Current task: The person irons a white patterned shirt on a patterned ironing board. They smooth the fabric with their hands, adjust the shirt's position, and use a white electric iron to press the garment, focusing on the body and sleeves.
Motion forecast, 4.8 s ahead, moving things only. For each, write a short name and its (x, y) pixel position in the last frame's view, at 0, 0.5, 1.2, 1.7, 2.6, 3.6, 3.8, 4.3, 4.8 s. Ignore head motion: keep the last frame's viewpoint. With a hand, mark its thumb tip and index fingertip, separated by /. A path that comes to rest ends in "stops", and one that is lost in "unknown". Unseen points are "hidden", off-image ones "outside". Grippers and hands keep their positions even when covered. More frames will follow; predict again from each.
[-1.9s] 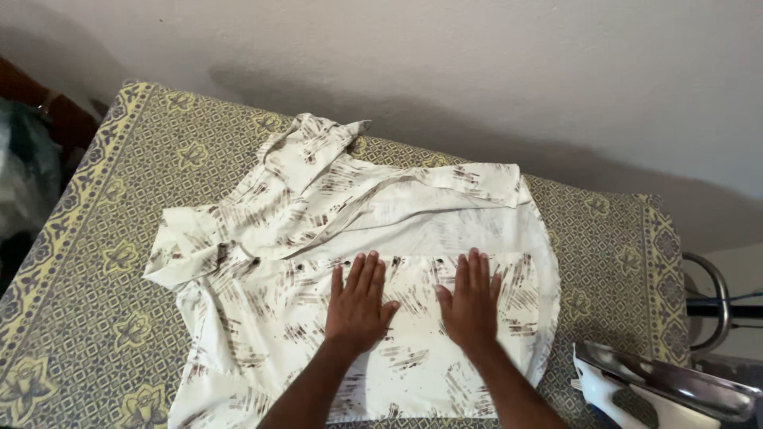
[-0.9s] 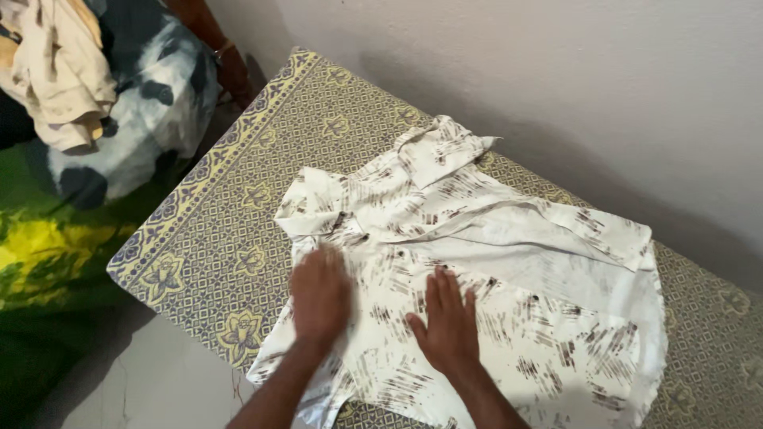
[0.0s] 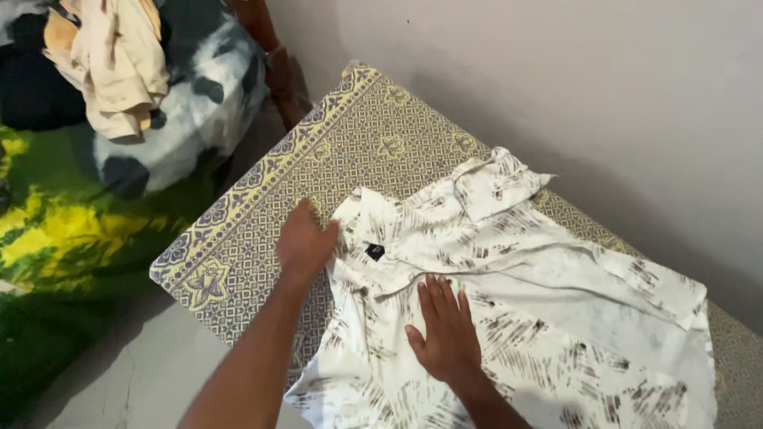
left hand: (332, 224)/(310, 207) (330, 203)/(326, 201) (385, 176)/(384, 160) (345, 284)/(331, 290) (351, 296)/(348, 295) (331, 258)/(326, 263) (317, 259)/(314, 262) (343, 261)/(342, 249) (352, 248)/(357, 224)

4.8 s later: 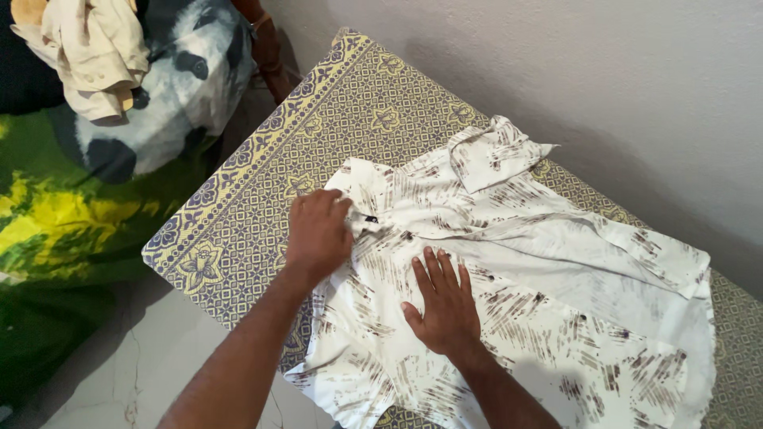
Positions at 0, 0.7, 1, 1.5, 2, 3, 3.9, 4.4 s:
left hand: (346, 229)/(350, 203) (410, 306)/(415, 279) (395, 304)/(387, 268) (338, 343)/(322, 319) (313, 298)/(306, 300) (335, 248)/(325, 246) (325, 311)/(308, 313) (302, 304)/(296, 311)
right hand: (405, 304)/(417, 258) (407, 307)/(417, 260) (403, 305)/(419, 258) (379, 320)/(378, 280) (366, 282)/(365, 250) (363, 284)/(360, 249) (363, 285)/(356, 252) (333, 286)/(329, 247)

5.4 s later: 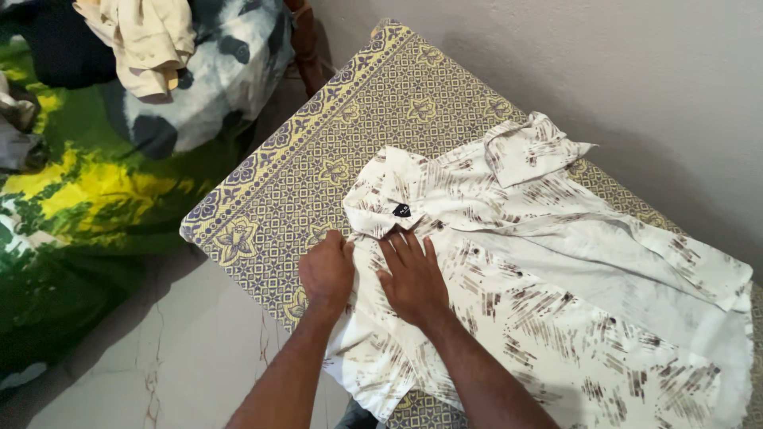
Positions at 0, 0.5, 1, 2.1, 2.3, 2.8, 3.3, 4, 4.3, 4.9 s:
left hand: (350, 242)/(341, 247) (362, 245)/(347, 246) (356, 241)/(342, 237) (434, 316)/(427, 272) (437, 311)/(422, 267) (490, 357)/(480, 307) (498, 354)/(491, 310) (526, 326)/(534, 288) (530, 316)/(535, 275) (465, 294)/(456, 248)
right hand: (379, 273)/(382, 238) (376, 274)/(381, 236) (372, 276)/(381, 238) (442, 346)/(468, 311) (519, 382)/(558, 359) (576, 419)/(620, 405) (579, 388)/(614, 367) (550, 333)/(579, 303) (582, 353)/(611, 327) (618, 351)/(662, 340)

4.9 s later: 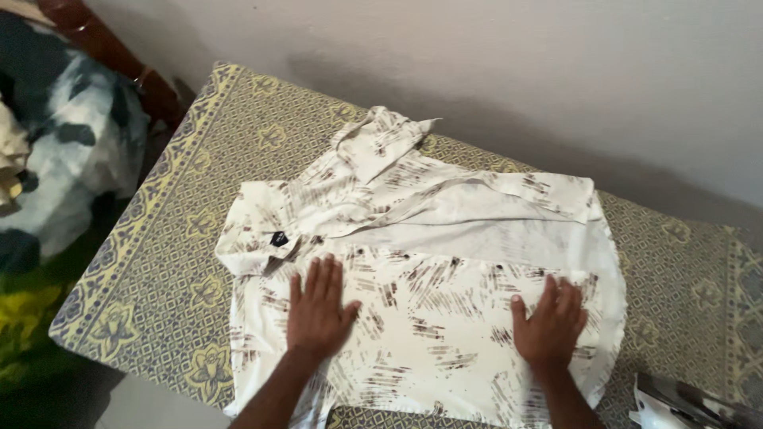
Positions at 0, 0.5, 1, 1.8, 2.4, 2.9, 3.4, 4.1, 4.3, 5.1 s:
white electric iron: (691, 408) (691, 408) (691, 408) (736, 419) (547, 360) (536, 395) (544, 404) (554, 386) (562, 382) (597, 348)
left hand: (359, 299)/(339, 258) (313, 282)/(283, 248) (393, 348)/(372, 303) outside/(484, 402) outside/(475, 415) outside/(448, 420) outside/(436, 420) outside/(463, 406) outside/(529, 413) outside/(551, 378)
right hand: (515, 301)/(547, 277) (523, 298)/(563, 280) (516, 387)/(549, 356) outside (548, 373)/(558, 353) (543, 426)/(541, 391) outside/(556, 409) (553, 394)/(558, 366) (559, 383)/(568, 364) (594, 332)/(613, 336)

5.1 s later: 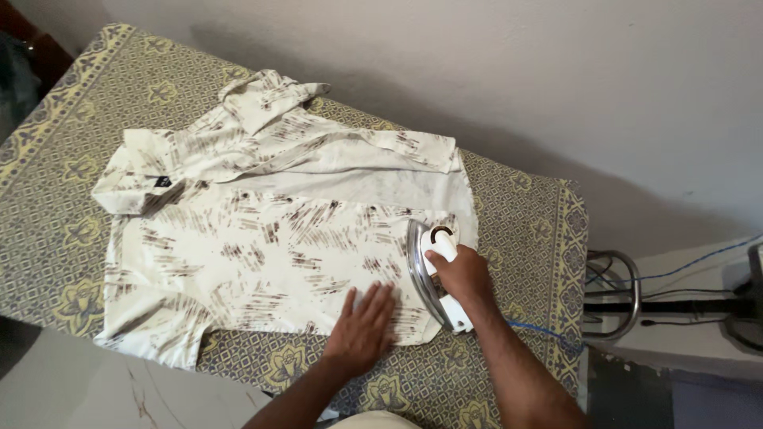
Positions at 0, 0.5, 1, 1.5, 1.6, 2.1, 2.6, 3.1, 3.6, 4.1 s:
white electric iron: (439, 274) (452, 266) (459, 262) (472, 261) (476, 260) (417, 291) (401, 255) (397, 247) (385, 276) (367, 255)
left hand: (398, 339)/(396, 299) (399, 328)/(393, 287) (397, 334)/(392, 291) (387, 368)/(397, 327) (386, 370)/(394, 331) (347, 319)/(335, 280) (342, 317)/(330, 280) (335, 307)/(324, 271) (319, 304)/(306, 269) (313, 303)/(297, 268)
right hand: (428, 255)/(448, 261) (450, 246)/(452, 257) (460, 234)/(471, 237) (475, 231)/(484, 240) (476, 231)/(482, 242) (418, 271)/(424, 273) (399, 231)/(406, 238) (394, 225)/(399, 232) (376, 253)/(382, 261) (355, 229)/(363, 241)

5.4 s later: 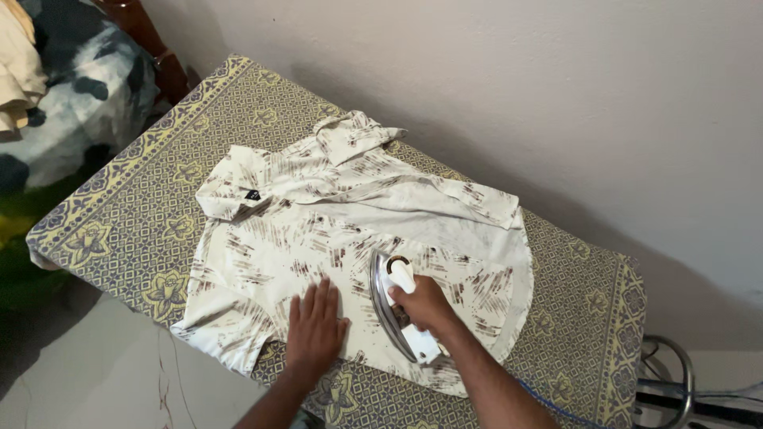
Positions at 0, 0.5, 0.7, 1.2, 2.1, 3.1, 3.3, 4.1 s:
white electric iron: (403, 305) (384, 272) (383, 265) (391, 311) (345, 257) (411, 284) (411, 290) (440, 307)
left hand: (346, 319)/(331, 287) (336, 314)/(319, 278) (336, 314)/(319, 278) (331, 312)/(310, 277) (290, 281)/(274, 253) (311, 301)/(312, 271) (319, 309)/(309, 275) (363, 322)/(350, 285)
right hand: (393, 291)/(399, 298) (376, 252)/(385, 262) (373, 247)/(382, 258) (382, 301)/(388, 301) (333, 237)/(343, 247) (405, 274)/(412, 274) (408, 290)/(411, 286) (437, 294)/(445, 295)

